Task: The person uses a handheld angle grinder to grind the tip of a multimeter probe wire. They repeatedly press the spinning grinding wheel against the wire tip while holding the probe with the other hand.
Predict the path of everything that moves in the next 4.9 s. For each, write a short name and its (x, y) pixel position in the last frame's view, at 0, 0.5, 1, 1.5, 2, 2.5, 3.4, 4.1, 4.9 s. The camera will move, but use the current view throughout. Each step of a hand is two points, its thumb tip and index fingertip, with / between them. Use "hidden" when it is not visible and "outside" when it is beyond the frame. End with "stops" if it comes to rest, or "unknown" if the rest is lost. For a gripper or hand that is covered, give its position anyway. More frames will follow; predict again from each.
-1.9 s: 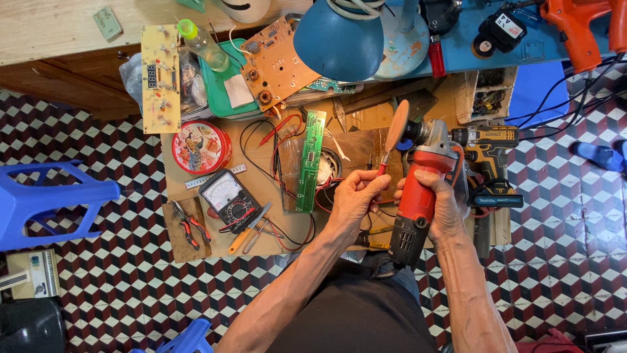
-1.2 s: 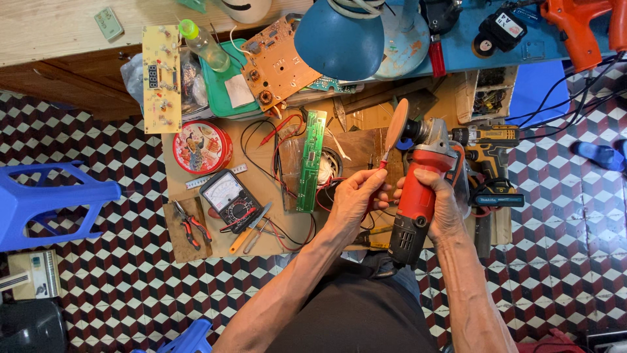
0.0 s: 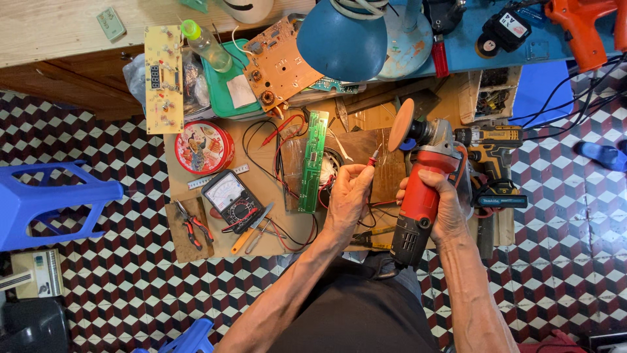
left hand: (369, 171)/(370, 172) (359, 168)/(374, 175) (364, 167)/(381, 176) (361, 168)/(378, 177) (358, 167)/(375, 176) (358, 167)/(373, 177) (364, 170)/(383, 178) stops
right hand: (426, 174)/(416, 168) (420, 173)/(413, 167) (419, 172)/(408, 170) stops

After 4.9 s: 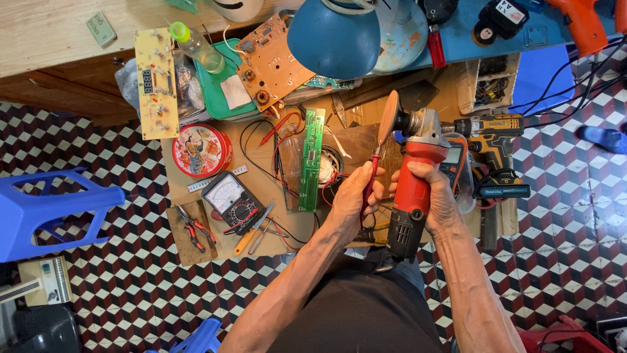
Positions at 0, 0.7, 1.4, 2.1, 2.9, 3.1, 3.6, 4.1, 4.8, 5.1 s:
left hand: (365, 164)/(382, 172) (368, 165)/(379, 173) (371, 167)/(376, 171) (362, 165)/(371, 171) (364, 162)/(379, 172) (366, 164)/(379, 172) (369, 165)/(376, 172) (374, 168)/(376, 171) (379, 172)/(373, 173) (369, 166)/(366, 158)

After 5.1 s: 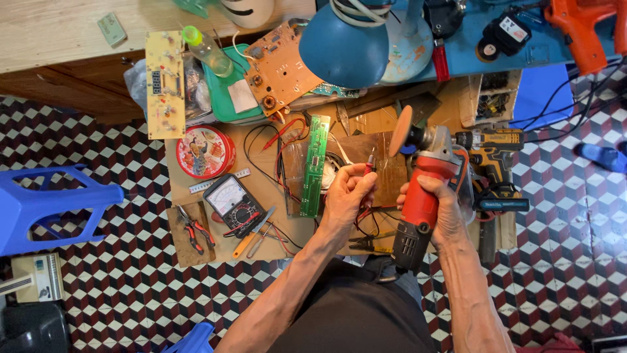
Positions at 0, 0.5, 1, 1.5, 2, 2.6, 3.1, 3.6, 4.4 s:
red angle grinder: (425, 192) (433, 194) (434, 195) (434, 197) (436, 199) (436, 201) (431, 189) (423, 175) (421, 175)
red multimeter probe: (367, 172) (340, 157) (336, 151) (337, 148) (343, 153) (350, 157) (360, 155) (376, 154) (379, 159)
left hand: (372, 175)/(370, 168) (340, 137)/(353, 127) (328, 134)/(336, 118) (325, 135)/(337, 114) (338, 137)/(348, 123) (352, 138)/(357, 116) (362, 140)/(366, 128) (376, 158)/(378, 143) (379, 164)/(377, 154)
right hand: (424, 179)/(413, 177) (435, 180)/(425, 177) (434, 181)/(425, 178) (435, 184)/(429, 176) (438, 185)/(429, 182) (437, 188)/(430, 181) (432, 174)/(423, 169) (423, 162)/(414, 158) (422, 161)/(412, 157)

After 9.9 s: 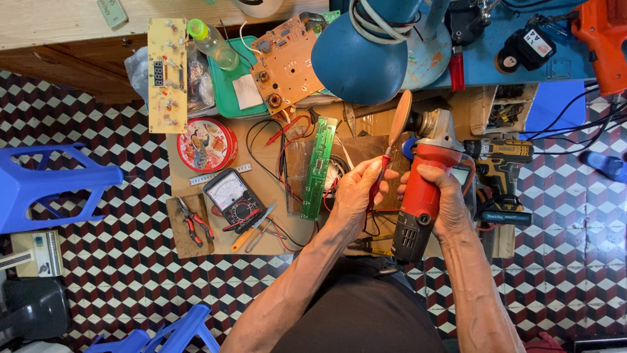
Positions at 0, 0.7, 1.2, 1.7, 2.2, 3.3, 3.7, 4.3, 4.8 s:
red angle grinder: (424, 181) (425, 181) (425, 183) (426, 184) (429, 185) (446, 192) stops
red multimeter probe: (382, 170) (384, 168) (385, 164) (386, 164) (383, 163) (352, 156) (352, 156) (356, 156) (359, 157)
left hand: (375, 163)/(388, 159) (379, 165)/(388, 159) (383, 166)/(388, 159) (388, 168)/(387, 160) (388, 168)/(382, 158) (351, 136)/(357, 117) (343, 134)/(350, 119) (351, 135)/(360, 118) (358, 135)/(369, 127)
right hand: (425, 169)/(414, 165) (426, 170)/(414, 166) (426, 169)/(413, 168) (427, 171)/(416, 166) (431, 171)/(420, 168) (447, 177)/(438, 172) stops

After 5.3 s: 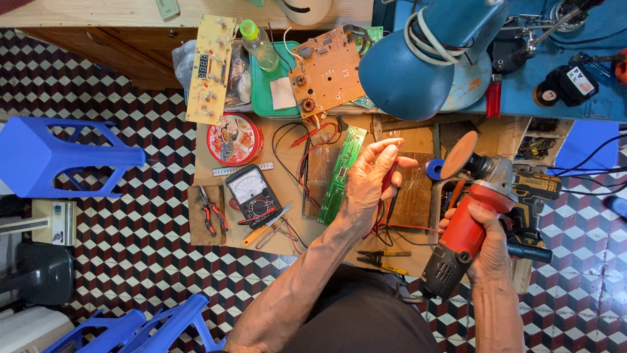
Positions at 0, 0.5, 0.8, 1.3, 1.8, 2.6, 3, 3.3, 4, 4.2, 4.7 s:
red multimeter probe: (389, 174) (385, 171) (387, 168) (388, 167) (387, 168) (411, 190) (418, 193) (420, 192) stops
left hand: (390, 150)/(400, 142) (380, 148)/(393, 140) (380, 146)/(394, 138) (386, 145)/(399, 138) (389, 152)/(398, 136) (407, 184)/(416, 177) (414, 185)/(424, 182) (415, 185)/(425, 180) (418, 186)/(426, 180) stops

